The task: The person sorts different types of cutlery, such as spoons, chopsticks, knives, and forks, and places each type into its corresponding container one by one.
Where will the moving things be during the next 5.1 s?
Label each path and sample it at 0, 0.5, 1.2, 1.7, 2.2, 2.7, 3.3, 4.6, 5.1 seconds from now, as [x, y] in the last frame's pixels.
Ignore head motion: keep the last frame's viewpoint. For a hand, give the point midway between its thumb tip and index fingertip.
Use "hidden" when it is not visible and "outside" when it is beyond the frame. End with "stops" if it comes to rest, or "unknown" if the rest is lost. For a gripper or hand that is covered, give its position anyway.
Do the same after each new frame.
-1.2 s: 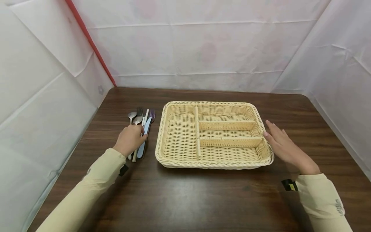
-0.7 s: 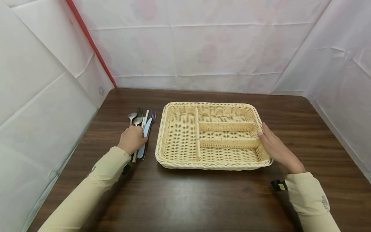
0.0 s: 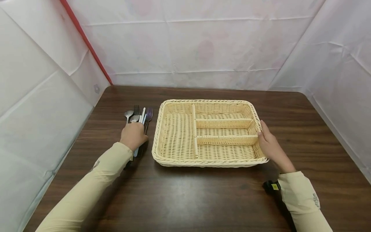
light blue plastic knife: [139, 140] [139, 134] [137, 127] [142, 116] [180, 112] [220, 127] [231, 147] [227, 152] [226, 152]
left hand: [136, 137] [136, 136] [129, 132] [133, 121] [163, 118] [204, 133] [224, 151] [226, 152] [220, 139]

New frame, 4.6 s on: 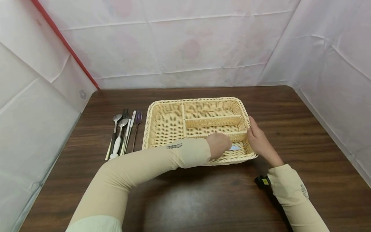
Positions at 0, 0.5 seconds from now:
left hand: [217, 150] [209, 137]

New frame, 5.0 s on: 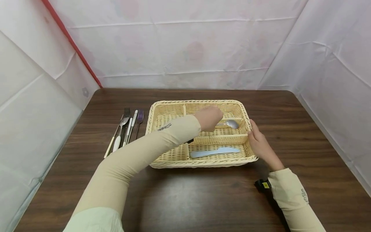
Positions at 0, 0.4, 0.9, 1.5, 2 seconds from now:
dark-handled metal spoon: [213, 126] [216, 128] [216, 131] stops
left hand: [209, 125] [213, 126] [214, 128] [216, 129] [212, 127]

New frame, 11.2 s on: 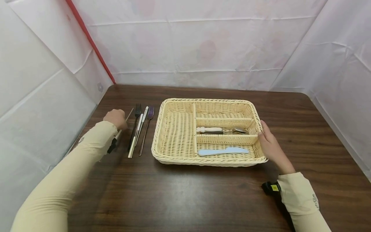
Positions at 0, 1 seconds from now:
thin metal utensil with cream handle: [122, 126] [145, 98]
left hand: [117, 124] [137, 99]

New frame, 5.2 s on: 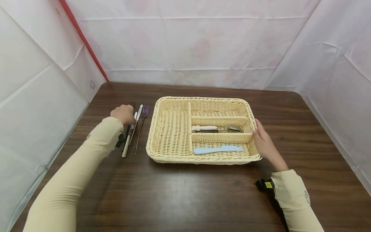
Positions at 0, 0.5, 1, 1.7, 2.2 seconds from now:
white and silver chopstick: [134, 128] [134, 127] [134, 126] [132, 115] [147, 94]
left hand: [127, 121] [131, 119] [131, 118] [130, 112] [146, 92]

